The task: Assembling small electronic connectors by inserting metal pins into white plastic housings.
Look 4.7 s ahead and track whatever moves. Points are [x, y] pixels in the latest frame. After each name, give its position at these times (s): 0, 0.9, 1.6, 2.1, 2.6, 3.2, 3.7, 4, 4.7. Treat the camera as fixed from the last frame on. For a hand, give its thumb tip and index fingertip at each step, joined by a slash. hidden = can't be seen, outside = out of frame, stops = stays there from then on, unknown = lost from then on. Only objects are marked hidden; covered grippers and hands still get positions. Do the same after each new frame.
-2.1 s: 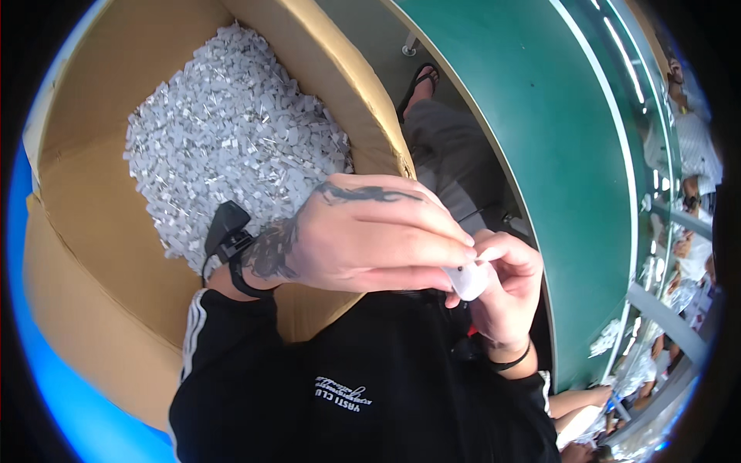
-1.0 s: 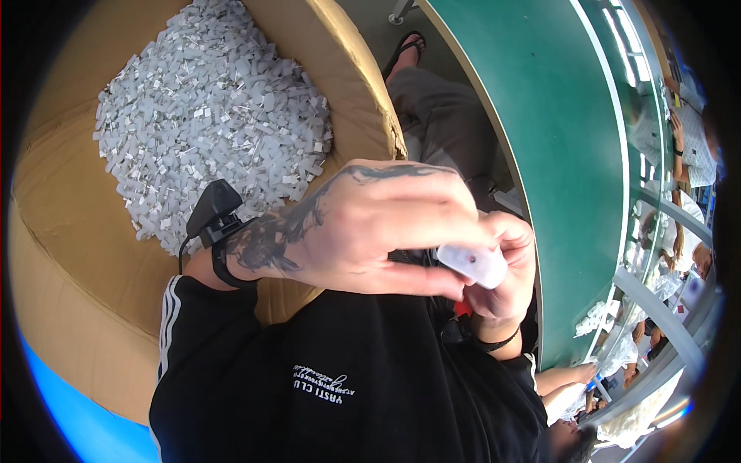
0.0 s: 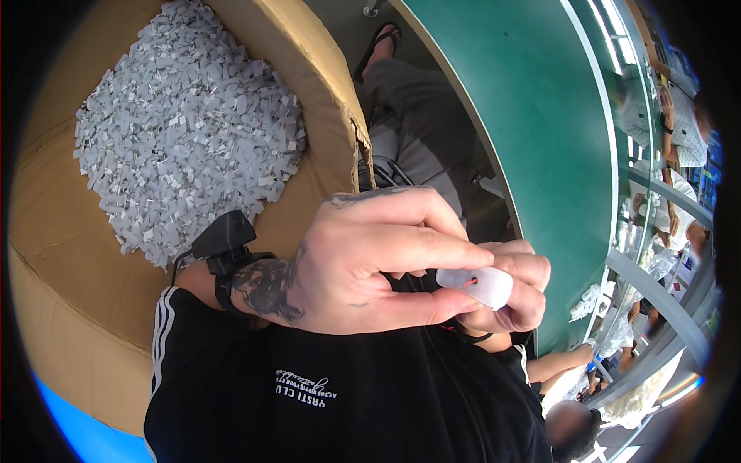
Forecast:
white plastic connector with wires: [476, 285] [542, 234] [618, 123] hidden hidden hidden hidden hidden hidden
white plastic connector with wires: hidden hidden hidden [217, 84] [408, 196] [452, 184] [473, 242] [474, 253] [478, 263]
left hand: [455, 298]/[482, 251] [380, 188]/[383, 153] [259, 93]/[250, 91] [200, 106]/[190, 94] [328, 236]/[327, 157] [399, 269]/[390, 165] [431, 270]/[460, 224] [436, 284]/[468, 239] [439, 278]/[473, 237]
right hand: [453, 285]/[484, 273] [553, 230]/[558, 223] [626, 153]/[627, 143] [403, 231]/[425, 131] [381, 215]/[387, 204] [436, 199]/[446, 194] [454, 246]/[448, 226] [445, 264]/[466, 245] [452, 274]/[469, 253]

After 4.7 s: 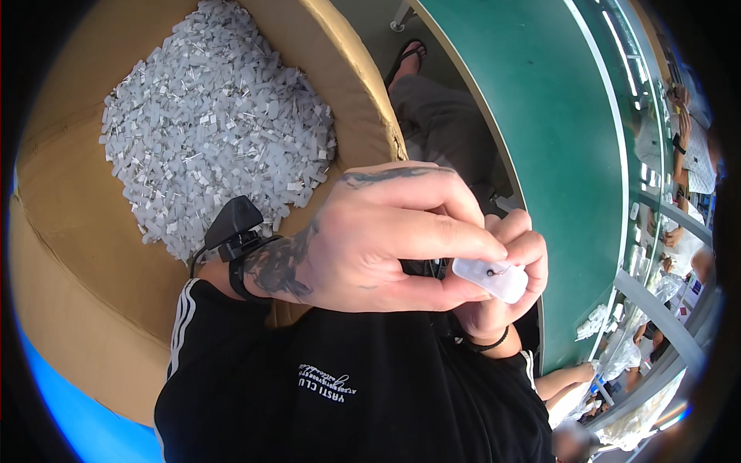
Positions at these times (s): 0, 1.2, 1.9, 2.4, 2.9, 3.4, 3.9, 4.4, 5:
white plastic connector with wires: [491, 278] [631, 158] hidden hidden hidden hidden hidden hidden hidden
white plastic connector with wires: hidden hidden hidden [361, 167] [396, 204] [437, 223] [469, 223] [456, 217] [474, 222]
left hand: [464, 283]/[497, 247] [257, 91]/[261, 83] [252, 86]/[254, 78] [334, 168]/[360, 150] [388, 231]/[422, 181] [410, 242]/[430, 193] [426, 228]/[457, 197] [405, 208]/[437, 190] [427, 213]/[444, 200]
right hand: [475, 280]/[490, 263] [637, 190]/[639, 181] [602, 248]/[610, 222] [393, 198]/[417, 160] [430, 224]/[450, 209] [452, 238]/[467, 222] [478, 229]/[487, 223] [473, 224]/[483, 217] [482, 229]/[488, 219]

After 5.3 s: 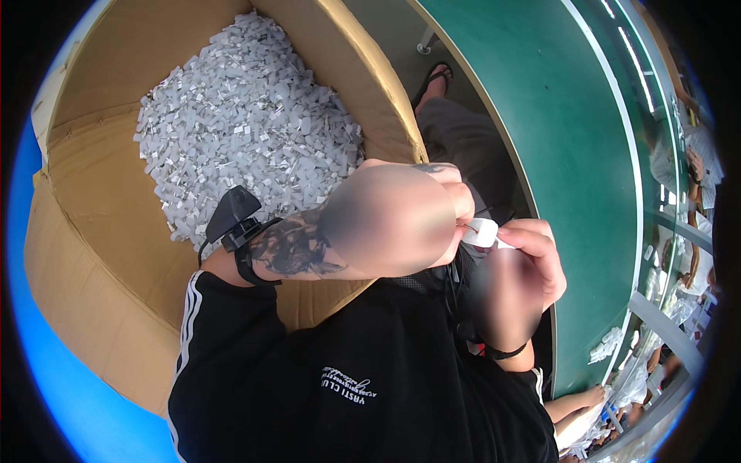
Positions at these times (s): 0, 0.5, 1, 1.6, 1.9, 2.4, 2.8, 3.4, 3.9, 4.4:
white plastic connector with wires: [480, 233] [482, 227] [495, 229] [517, 274] [518, 278] [566, 255] [648, 182] hidden hidden hidden
left hand: [448, 226]/[453, 216] [427, 228]/[458, 210] [468, 258]/[491, 192] [496, 276]/[521, 246] [495, 279]/[524, 252] [411, 187]/[430, 159] [281, 97]/[280, 83] [307, 79]/[297, 81] [296, 78]/[289, 84] [266, 73]/[280, 66]
right hand: [492, 239]/[501, 231] [494, 238]/[498, 227] [510, 238]/[508, 225] [516, 275]/[515, 260] [514, 279]/[514, 265] [581, 255]/[577, 240] [654, 194]/[650, 187] [617, 291]/[624, 272] [595, 298]/[603, 278] [555, 278]/[557, 247]

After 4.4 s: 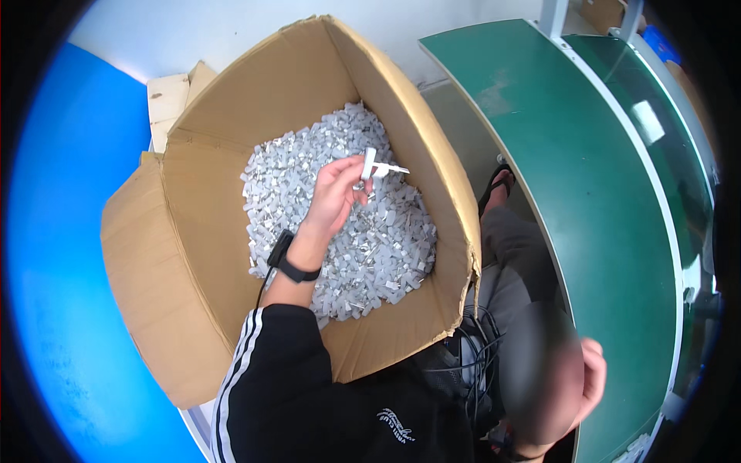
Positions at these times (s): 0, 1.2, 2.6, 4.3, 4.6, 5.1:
white plastic connector with wires: [372, 166] [521, 369] [530, 386] hidden hidden hidden
left hand: [364, 168]/[375, 165] [501, 372]/[513, 365] [514, 392]/[535, 373] [379, 168]/[383, 162] [374, 172]/[373, 167] [366, 217]/[363, 212]
right hand: [571, 372]/[578, 344] [523, 364]/[532, 369] [525, 390]/[534, 382] [678, 378]/[690, 364] [635, 424]/[652, 410] [462, 360]/[470, 343]

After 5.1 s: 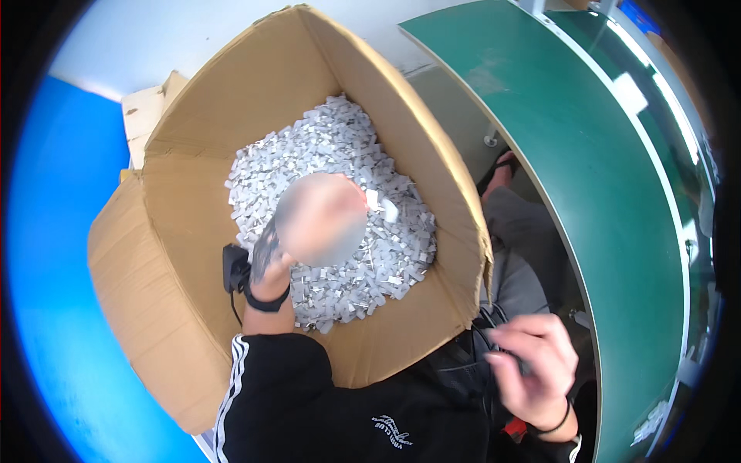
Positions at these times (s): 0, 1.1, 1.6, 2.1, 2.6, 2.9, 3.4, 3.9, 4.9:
white plastic connector with wires: [377, 204] [551, 337] [559, 339] [549, 348] [555, 357] [559, 362] [565, 371] [635, 307] [678, 242]
left hand: [364, 209]/[360, 204] [538, 345]/[550, 323] [529, 342]/[546, 331] [541, 366]/[556, 331] [547, 370]/[566, 342] [549, 368]/[567, 340] [538, 375]/[565, 354] [540, 367]/[567, 348] [329, 146]/[323, 141]
right hand: [489, 350]/[498, 331] [560, 336]/[561, 328] [555, 338]/[555, 331] [556, 348]/[557, 338] [553, 363]/[559, 353] [550, 363]/[562, 359] [554, 362]/[558, 357] [553, 361]/[558, 348] [687, 255]/[683, 246]

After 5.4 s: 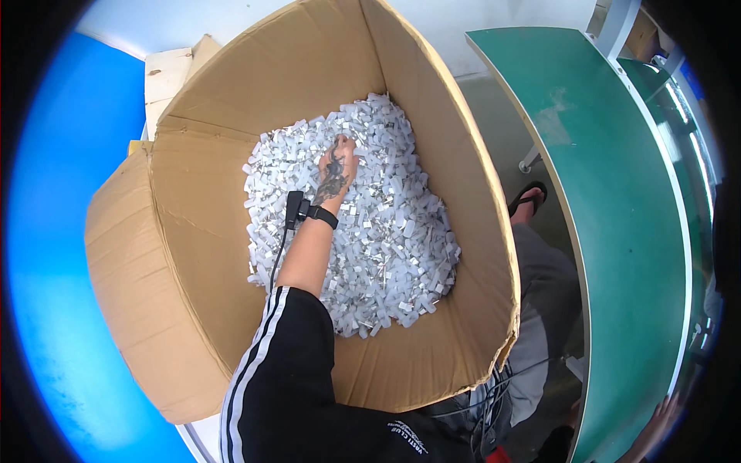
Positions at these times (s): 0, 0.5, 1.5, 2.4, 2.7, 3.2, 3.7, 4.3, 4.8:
white plastic connector with wires: hidden [361, 149] [484, 367] [527, 438] [534, 439] [589, 422] [626, 404] hidden hidden
left hand: [353, 158]/[351, 149] [367, 155]/[353, 148] [458, 351]/[481, 339] [511, 454]/[541, 428] [515, 444]/[544, 429] [510, 441]/[540, 430] [502, 299]/[500, 285] [349, 142]/[343, 128] [339, 133]/[334, 134]

